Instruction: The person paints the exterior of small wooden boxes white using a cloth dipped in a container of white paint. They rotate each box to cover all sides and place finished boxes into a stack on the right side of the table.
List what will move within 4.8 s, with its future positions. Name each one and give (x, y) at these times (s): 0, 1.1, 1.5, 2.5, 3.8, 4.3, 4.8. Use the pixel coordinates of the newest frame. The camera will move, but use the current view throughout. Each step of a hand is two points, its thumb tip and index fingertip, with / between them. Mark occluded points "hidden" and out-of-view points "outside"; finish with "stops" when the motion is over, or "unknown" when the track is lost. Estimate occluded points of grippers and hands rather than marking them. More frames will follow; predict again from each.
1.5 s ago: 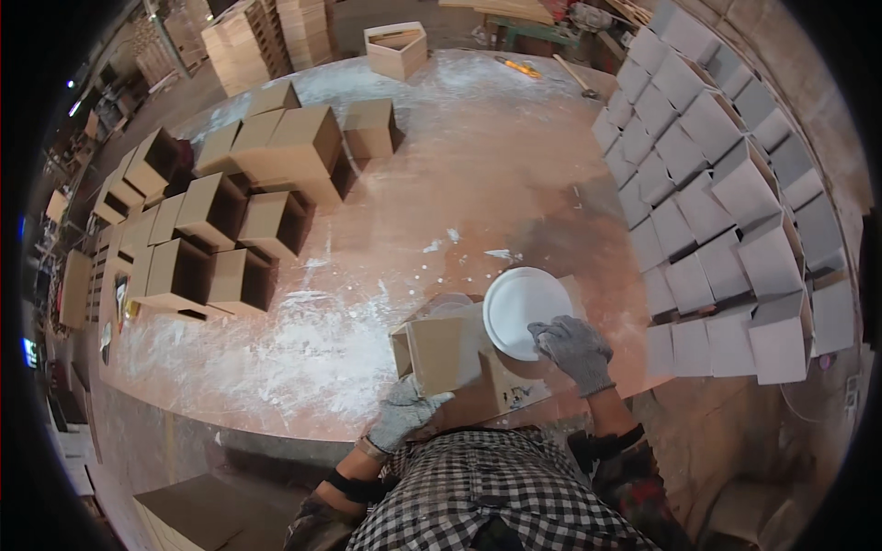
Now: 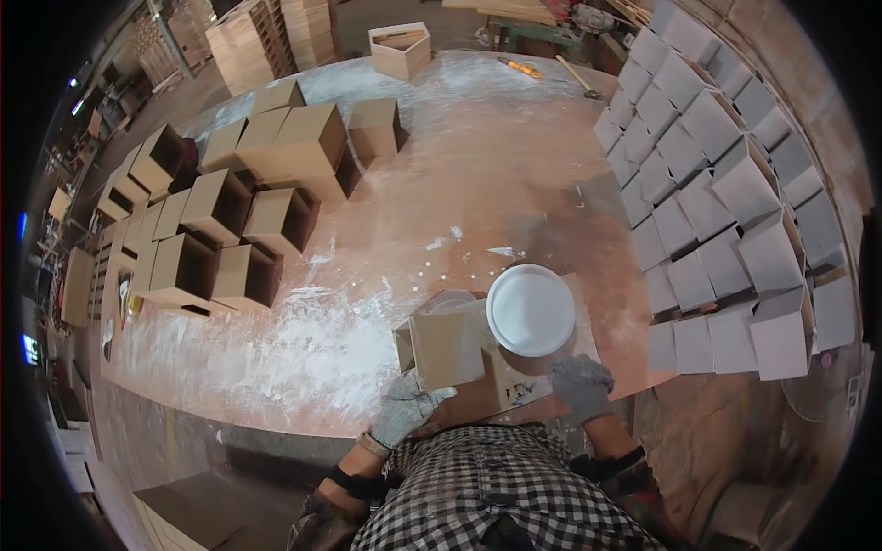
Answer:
paint-soaked cloth: (560, 369) (462, 347) (458, 333) (458, 358) (485, 346) (492, 355) (476, 316)
right hand: (555, 368)/(565, 372) (473, 351)/(469, 339) (463, 331)/(461, 321) (462, 368)/(458, 354) (505, 330)/(503, 320) (489, 364)/(488, 353) (486, 339)/(482, 321)

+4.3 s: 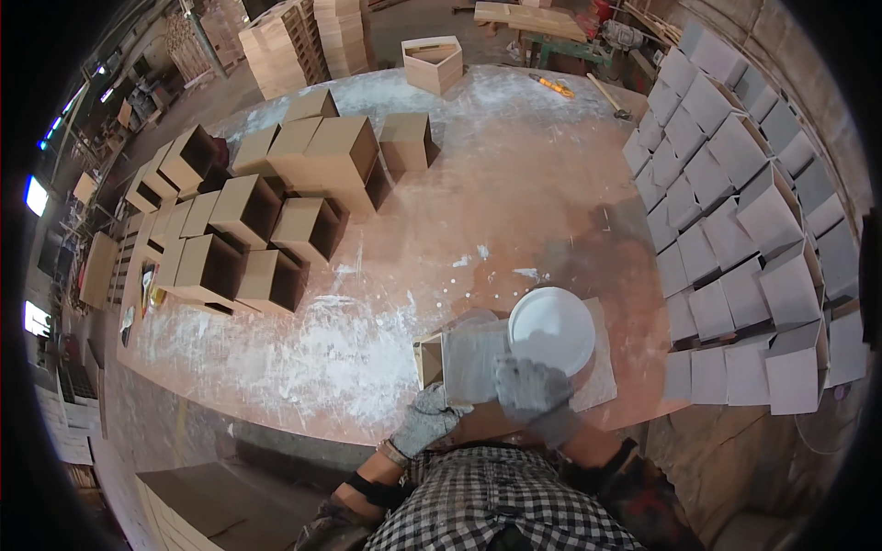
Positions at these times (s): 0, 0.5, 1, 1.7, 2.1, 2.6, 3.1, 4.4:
paint-soaked cloth: (507, 375) (494, 337) (498, 379) (473, 392) (488, 375) (494, 390) (473, 391) (490, 294)
right hand: (503, 384)/(503, 372) (502, 359)/(499, 342) (498, 390)/(496, 376) (485, 404)/(483, 397) (487, 379)/(486, 369) (498, 404)/(500, 399) (480, 410)/(477, 394) (491, 313)/(487, 298)

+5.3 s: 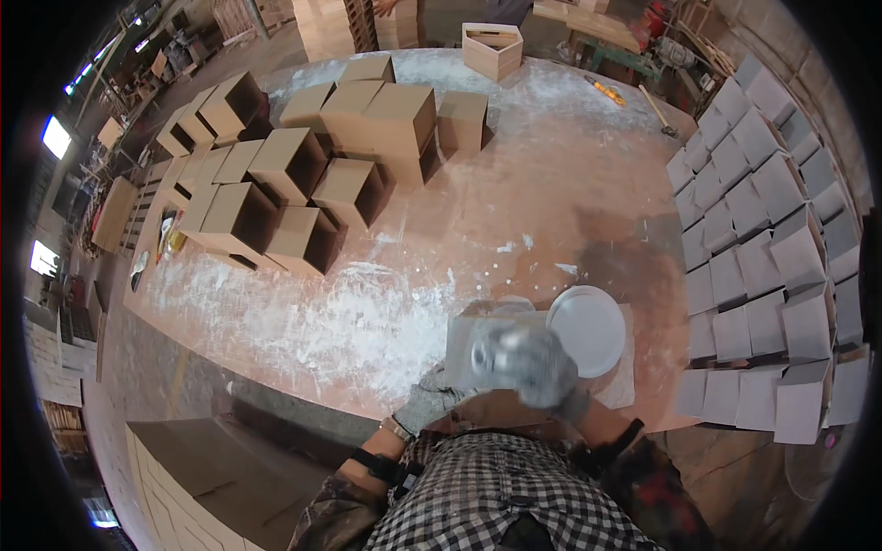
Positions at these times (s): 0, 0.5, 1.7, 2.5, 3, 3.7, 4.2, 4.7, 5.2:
small wooden box: (471, 350) (479, 350) (479, 356) (491, 348) (467, 330) (469, 310) (467, 309) (490, 361) (480, 354)
paint-soaked cloth: (493, 353) (471, 401) (438, 300) (466, 415) (618, 346) (523, 366) (624, 344) (554, 373) (499, 356)
left hand: (471, 395)/(469, 369) (463, 389)/(465, 366) (476, 394)/(478, 373) (471, 396)/(471, 373) (445, 386)/(460, 361) (464, 377)/(483, 350) (453, 374)/(468, 348) (485, 333)/(492, 332) (487, 315)/(493, 317)
right hand: (510, 378)/(497, 362) (490, 413)/(471, 393) (450, 341)/(429, 315) (481, 416)/(459, 406) (621, 328)/(614, 306) (539, 391)/(549, 342) (622, 347)/(617, 315) (561, 378)/(565, 365) (505, 353)/(512, 345)

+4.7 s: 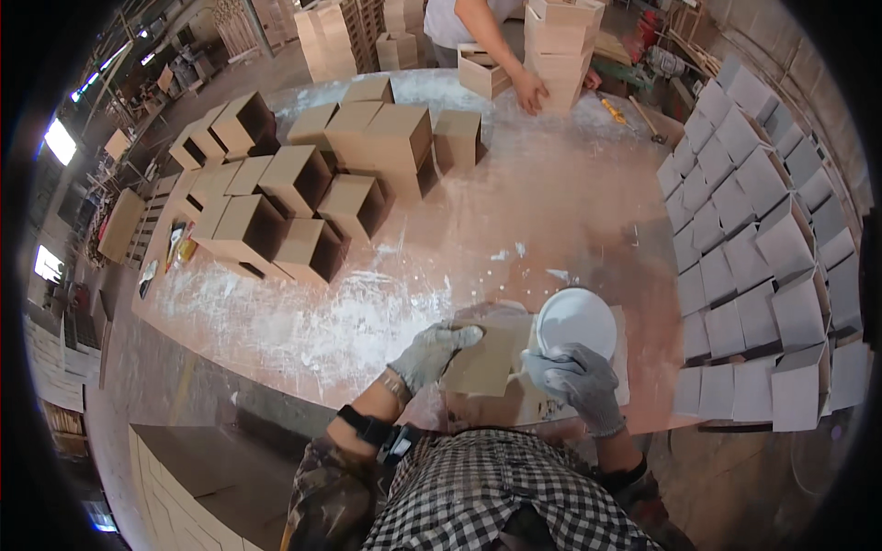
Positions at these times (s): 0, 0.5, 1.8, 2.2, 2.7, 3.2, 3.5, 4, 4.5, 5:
paint-soaked cloth: (542, 368) (491, 356) (513, 353) (517, 335) (516, 347) (528, 373) (527, 331) (523, 309) (505, 341) (495, 374)
left hand: (476, 332)/(483, 334) (479, 317)/(486, 320) (483, 390)/(483, 380) (484, 387)/(489, 377) (488, 389)/(488, 382) (483, 393)/(481, 384) (495, 390)/(493, 383) (501, 392)/(485, 384) (500, 393)/(485, 383) (494, 394)/(487, 380)
right hand: (549, 373)/(552, 360) (496, 352)/(504, 346) (514, 364)/(522, 359) (521, 338)/(525, 337) (534, 343)/(543, 343) (524, 363)/(523, 357) (530, 333)/(533, 326) (524, 325)/(527, 322) (513, 345)/(512, 338) (493, 370)/(497, 362)

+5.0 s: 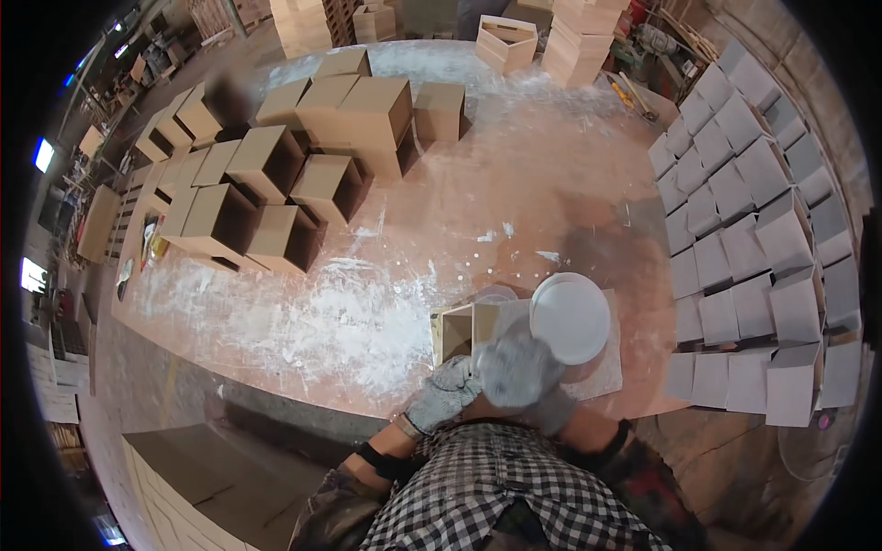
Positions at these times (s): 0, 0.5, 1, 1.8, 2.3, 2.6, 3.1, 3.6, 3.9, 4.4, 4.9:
small wooden box: (481, 335) (486, 332) (483, 329) (473, 314) (491, 323) (487, 322) (480, 323) (479, 325) (472, 323) (480, 289) (483, 296)
paint-soaked cloth: (493, 366) (482, 373) (487, 357) (478, 319) (512, 298) (485, 349) (487, 341) (480, 346) (478, 325) (512, 275) (485, 334)
left hand: (491, 386)/(483, 369) (491, 384)/(492, 362) (487, 376)/(490, 360) (464, 356)/(475, 350) (471, 359)/(482, 350) (472, 366)/(478, 353) (471, 376)/(475, 361) (467, 376)/(477, 357) (469, 379)/(479, 362) (470, 333)/(479, 310) (477, 336)/(482, 323)
right hand: (491, 363)/(495, 354) (484, 374)/(486, 358) (487, 355)/(490, 348) (472, 344)/(474, 327) (496, 313)/(502, 304) (482, 368)/(483, 352) (484, 349)/(489, 337) (477, 356)/(479, 342) (477, 342)/(485, 327) (512, 288)/(514, 275) (486, 352)/(485, 339)

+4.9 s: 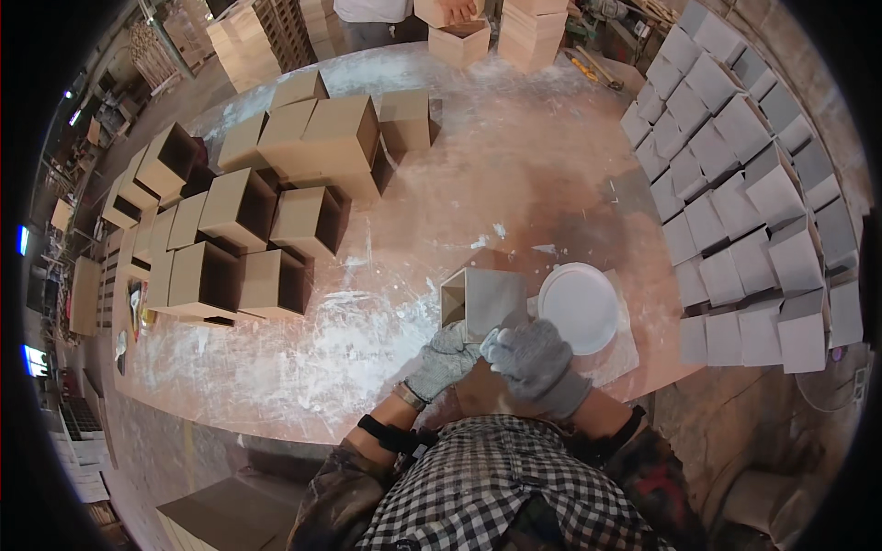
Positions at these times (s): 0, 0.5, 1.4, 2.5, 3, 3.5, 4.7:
paint-soaked cloth: (496, 344) (487, 342) (523, 314) (491, 302) (510, 339) (492, 274) (491, 333)
left hand: (486, 345)/(488, 331) (491, 342)/(491, 332) (498, 347)/(489, 331) (493, 345)/(485, 332) (472, 348)/(473, 333) (468, 352)/(467, 329) (470, 354)/(472, 338)
right hand: (501, 362)/(497, 349) (492, 360)/(491, 341) (517, 328)/(518, 317) (495, 308)/(493, 303) (511, 361)/(511, 350) (497, 287)/(498, 278) (494, 348)/(489, 337)

